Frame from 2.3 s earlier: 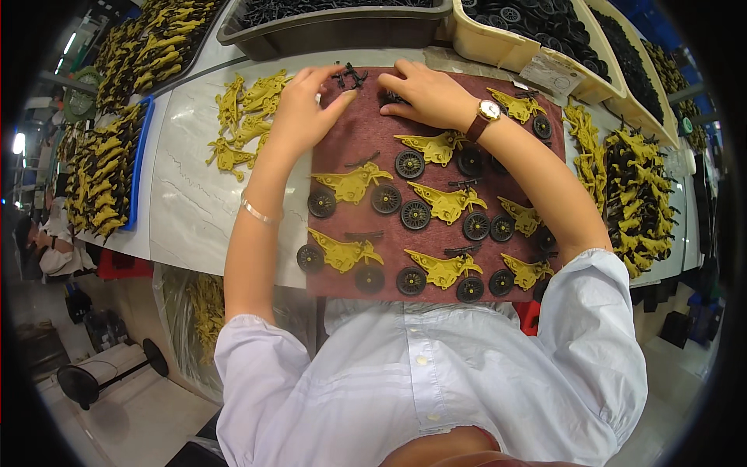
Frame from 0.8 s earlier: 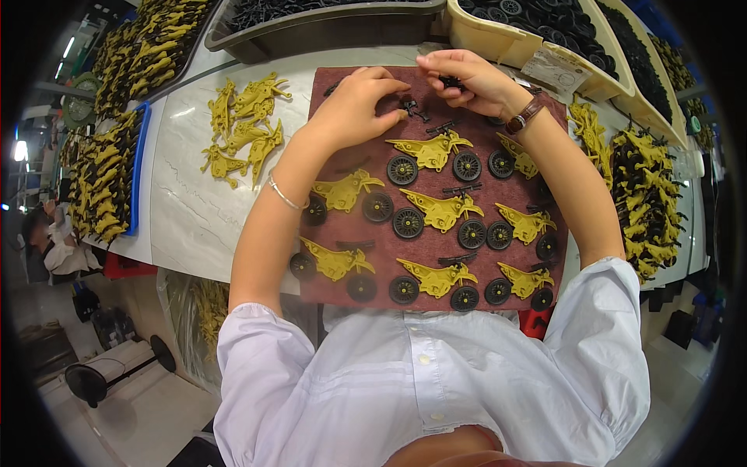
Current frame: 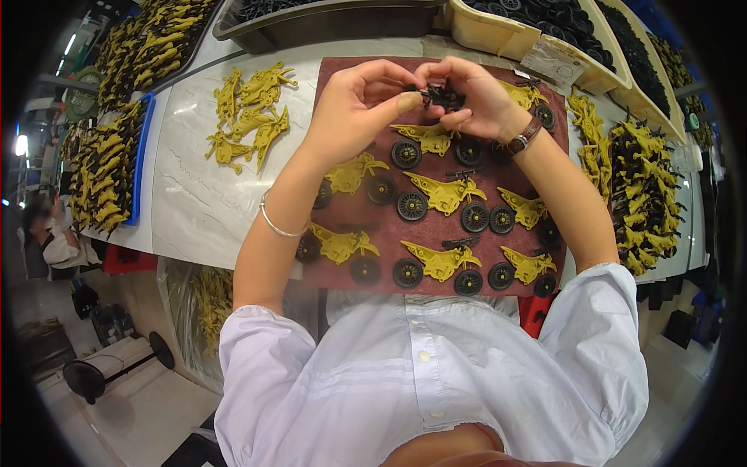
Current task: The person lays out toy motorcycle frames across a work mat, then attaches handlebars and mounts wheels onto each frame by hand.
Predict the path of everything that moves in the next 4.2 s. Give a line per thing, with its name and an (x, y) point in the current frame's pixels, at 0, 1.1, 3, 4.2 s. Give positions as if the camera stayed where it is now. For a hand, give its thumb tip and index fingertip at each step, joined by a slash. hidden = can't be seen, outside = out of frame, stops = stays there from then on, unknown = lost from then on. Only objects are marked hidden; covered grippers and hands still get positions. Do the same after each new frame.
bunch of small black plastic parts: (442, 97) hidden (398, 210) hidden
left hand: (415, 100)/(418, 88) (325, 193)/(334, 175) (347, 256)/(332, 253) (321, 276)/(329, 243)
right hand: (434, 68)/(423, 84) (360, 187)/(352, 180) (362, 241)/(366, 231) (347, 270)/(344, 262)

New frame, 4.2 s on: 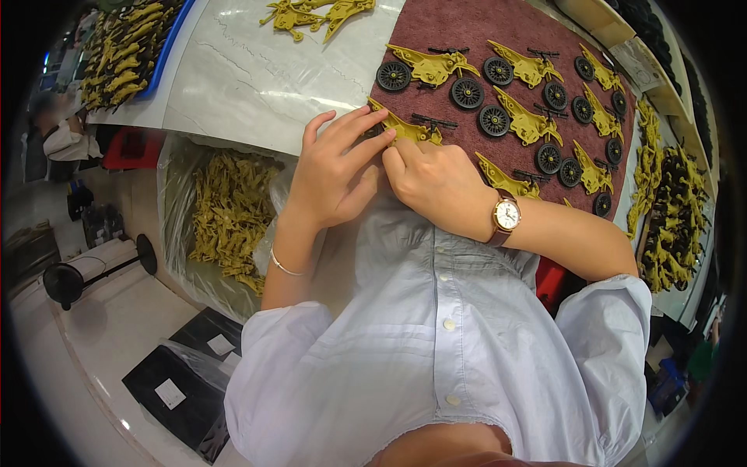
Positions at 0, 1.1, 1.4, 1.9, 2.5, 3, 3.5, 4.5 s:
bunch of small black plastic parts: hidden (484, 137) (516, 136) hidden hidden (573, 105) (574, 136) hidden
small black plastic peg: hidden hidden (500, 129) (541, 81) hidden hidden hidden (525, 87)
left hand: (367, 172)/(388, 137) (454, 151)/(460, 122) (496, 144)/(496, 123) (526, 84)/(529, 75) (499, 98)/(511, 76) (540, 96)/(544, 81) (560, 140)/(564, 125) (495, 153)/(516, 126)
right hand: (399, 174)/(400, 162) (458, 154)/(455, 106) (495, 148)/(504, 95) (547, 91)/(546, 77) (529, 90)/(530, 83) (546, 104)/(561, 68) (552, 132)/(573, 91) (531, 150)/(531, 142)

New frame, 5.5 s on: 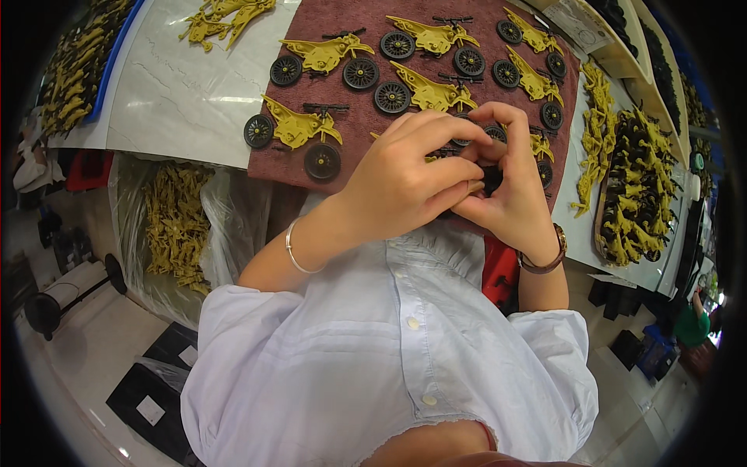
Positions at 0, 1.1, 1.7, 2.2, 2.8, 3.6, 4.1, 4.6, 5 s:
bunch of small black plastic parts: (491, 177) (478, 198) hidden hidden hidden hidden hidden hidden (535, 223)
small black plastic peg: hidden (432, 175) (418, 192) (403, 192) hidden hidden hidden hidden hidden
small black plastic peg: hidden hidden hidden hidden (455, 236) (497, 226) (497, 226) (503, 226) hidden
left hand: (468, 188)/(475, 169) (420, 191)/(424, 170) (386, 205)/(385, 194) (380, 200)/(376, 194) (446, 237)/(462, 218) (478, 246)/(500, 215) (473, 244)/(497, 213) (479, 242)/(502, 215) (518, 227)/(539, 209)
right hand: (444, 185)/(471, 116) (436, 187)/(440, 174) (433, 205)/(432, 191) (418, 211)/(413, 200) (460, 252)/(469, 229) (507, 240)/(509, 229) (509, 240)/(508, 230) (507, 238)/(518, 222) (494, 215)/(541, 161)

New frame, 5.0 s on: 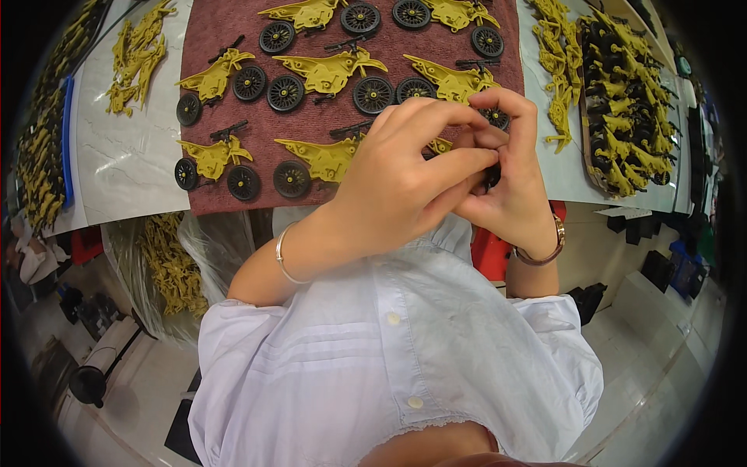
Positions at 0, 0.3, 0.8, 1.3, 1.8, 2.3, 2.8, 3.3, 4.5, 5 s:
bunch of small black plastic parts: (491, 175) (483, 169) (484, 160) (523, 117) hidden hidden hidden hidden hidden hidden
small black plastic peg: hidden hidden (477, 130) (462, 97) (461, 99) (460, 102) (459, 104) (460, 108) (451, 107) (451, 107)
left hand: (469, 186)/(487, 159) (456, 176)/(474, 147) (451, 147)/(458, 125) (438, 126)/(447, 84) (447, 140)/(443, 94) (443, 140)/(442, 93) (441, 138)/(440, 96) (442, 137)/(437, 98) (438, 28)/outside (450, 36)/outside
right hand: (441, 178)/(475, 98) (442, 182)/(470, 92) (447, 189)/(454, 97) (478, 106)/(481, 96) (479, 118)/(480, 115) (486, 120)/(484, 116) (486, 114)/(487, 111) (480, 120)/(478, 101) (480, 15)/(472, 7) (466, 27)/(462, 16)

